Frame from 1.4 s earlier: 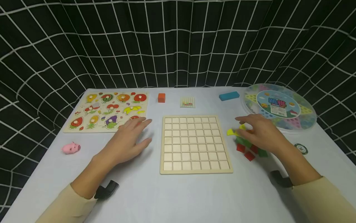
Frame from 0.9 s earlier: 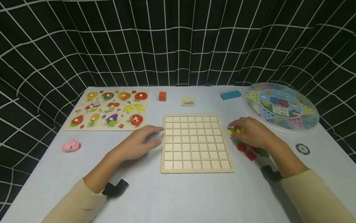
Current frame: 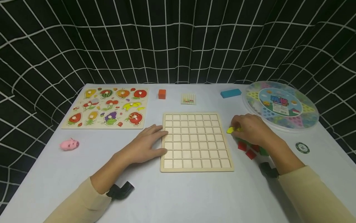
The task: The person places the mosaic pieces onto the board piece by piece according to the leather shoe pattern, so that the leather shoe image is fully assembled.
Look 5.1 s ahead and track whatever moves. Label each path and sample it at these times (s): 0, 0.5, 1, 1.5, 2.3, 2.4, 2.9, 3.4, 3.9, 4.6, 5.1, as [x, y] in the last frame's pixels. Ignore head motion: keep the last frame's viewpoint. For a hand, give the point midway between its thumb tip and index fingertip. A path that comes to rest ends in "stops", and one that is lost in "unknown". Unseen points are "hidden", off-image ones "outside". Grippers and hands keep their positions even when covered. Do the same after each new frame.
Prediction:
yellow cut-corner mosaic tile: [230, 130] [230, 126] [213, 124] [190, 127] [177, 137] stops
right hand: [236, 131] [234, 125] [219, 123] [195, 125] [182, 136] [182, 136] [184, 132] [197, 127] [221, 122] [248, 124] [248, 126]

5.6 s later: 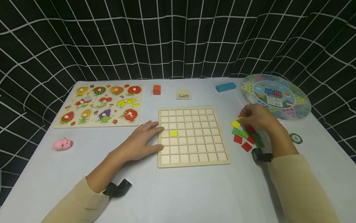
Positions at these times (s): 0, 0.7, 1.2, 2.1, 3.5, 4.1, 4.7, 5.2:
yellow cut-corner mosaic tile: [240, 118] [203, 117] [193, 121] [189, 131] stops
yellow square mosaic tile: [236, 125] [236, 125] [236, 125] [236, 125] [236, 125] [236, 125] [235, 123] [223, 122]
right hand: [242, 120] [209, 117] [197, 120] [194, 131] [211, 124] [238, 121] [238, 126] [226, 121]

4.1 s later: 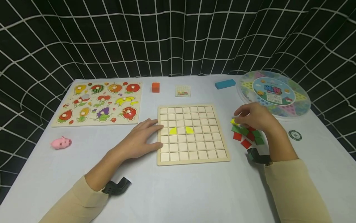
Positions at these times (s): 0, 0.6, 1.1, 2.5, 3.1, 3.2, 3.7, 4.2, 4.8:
yellow square mosaic tile: [234, 122] [234, 121] [222, 120] [182, 138] stops
right hand: [238, 119] [238, 123] [225, 119] [186, 137] [186, 138] [187, 137] [204, 127] [234, 117] [249, 118]

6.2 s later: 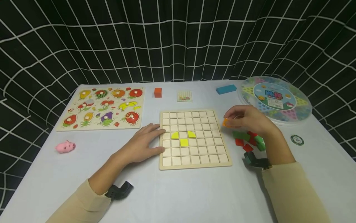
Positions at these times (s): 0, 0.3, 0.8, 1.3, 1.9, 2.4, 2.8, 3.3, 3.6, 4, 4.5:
orange square mosaic tile: [226, 123] [207, 126] [185, 136] [178, 141] [175, 143] stops
right hand: [228, 121] [210, 125] [189, 134] [182, 139] [178, 142] [178, 143] [185, 139] [206, 132] [225, 129] [237, 130] [239, 135]

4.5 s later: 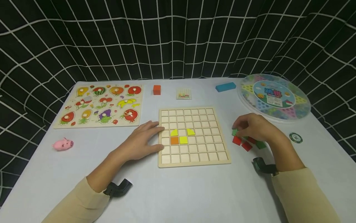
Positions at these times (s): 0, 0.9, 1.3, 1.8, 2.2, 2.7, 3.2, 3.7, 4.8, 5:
green square mosaic tile: [235, 133] [234, 133] [233, 133] [226, 130] [203, 134] [181, 143] [177, 147] [174, 149] stops
right hand: [238, 133] [237, 134] [236, 134] [228, 130] [207, 132] [185, 141] [182, 146] [178, 149] [211, 137] [224, 135]

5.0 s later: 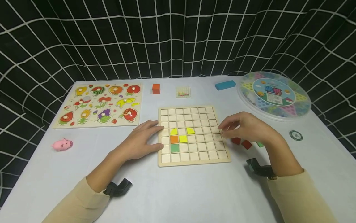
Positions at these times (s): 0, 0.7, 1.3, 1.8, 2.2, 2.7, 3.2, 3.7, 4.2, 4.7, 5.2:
red square mosaic tile: [236, 141] [235, 139] [226, 136] [194, 140] [184, 146] stops
right hand: [224, 134] [239, 141] [229, 137] [200, 139] [190, 145] [189, 148] [188, 148] [205, 138] [242, 136] [251, 145] [247, 141]

